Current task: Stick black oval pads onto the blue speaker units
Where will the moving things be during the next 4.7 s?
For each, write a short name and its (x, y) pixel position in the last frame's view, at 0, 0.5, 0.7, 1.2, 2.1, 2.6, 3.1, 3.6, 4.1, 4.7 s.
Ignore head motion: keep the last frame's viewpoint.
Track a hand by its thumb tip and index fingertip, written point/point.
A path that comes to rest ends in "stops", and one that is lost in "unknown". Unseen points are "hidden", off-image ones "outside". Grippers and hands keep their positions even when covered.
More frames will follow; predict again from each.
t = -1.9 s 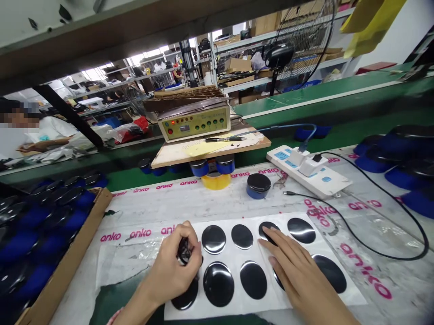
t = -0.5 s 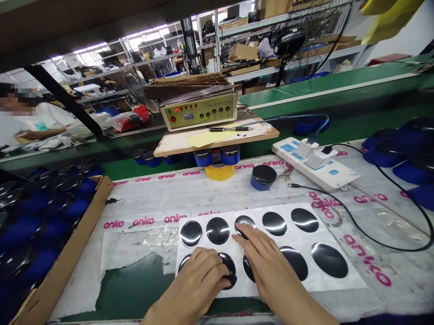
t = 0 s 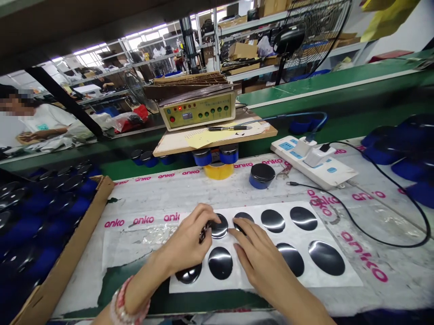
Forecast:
small strip of black pads: (203, 235) hidden hidden hidden hidden hidden hidden (160, 246) hidden hidden
left hand: (206, 229)/(218, 224) (220, 228)/(229, 226) (219, 226)/(227, 225) (218, 229)/(229, 225) (181, 265)/(191, 251) (199, 272)/(201, 247) (193, 275)/(193, 258) (165, 242)/(173, 222) (189, 231)/(202, 218) (166, 240)/(177, 248)
right hand: (244, 244)/(229, 231) (237, 243)/(227, 228) (238, 242)/(227, 228) (238, 243)/(227, 230) (228, 256)/(210, 243) (220, 260)/(203, 247) (220, 264)/(204, 252) stops

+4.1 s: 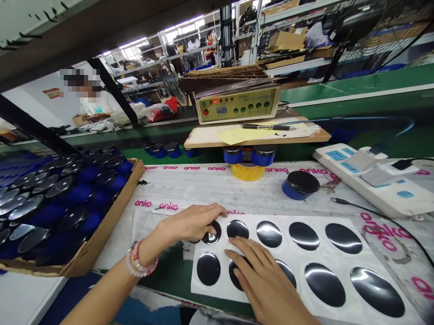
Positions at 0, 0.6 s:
left hand: (212, 227)/(227, 217) (190, 231)/(200, 241)

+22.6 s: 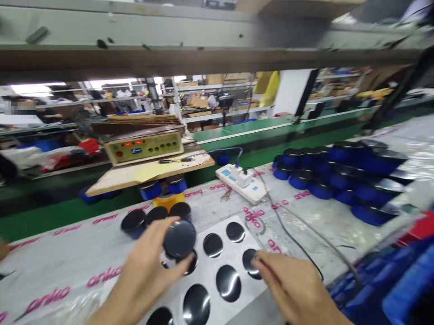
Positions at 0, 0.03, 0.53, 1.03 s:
black charging cable: (292, 237) (288, 233) (278, 213) (278, 213)
blue speaker unit with black top: (179, 239) (179, 231) (202, 209) (194, 212)
blue speaker unit with black top: hidden hidden (290, 157) (203, 255)
left hand: (192, 256)/(186, 224) (191, 243)/(183, 216) (204, 224)/(203, 204) (221, 291)/(183, 244)
right hand: (258, 259)/(254, 266) (266, 246)/(262, 252) (290, 154)/(300, 152) (211, 246)/(230, 240)

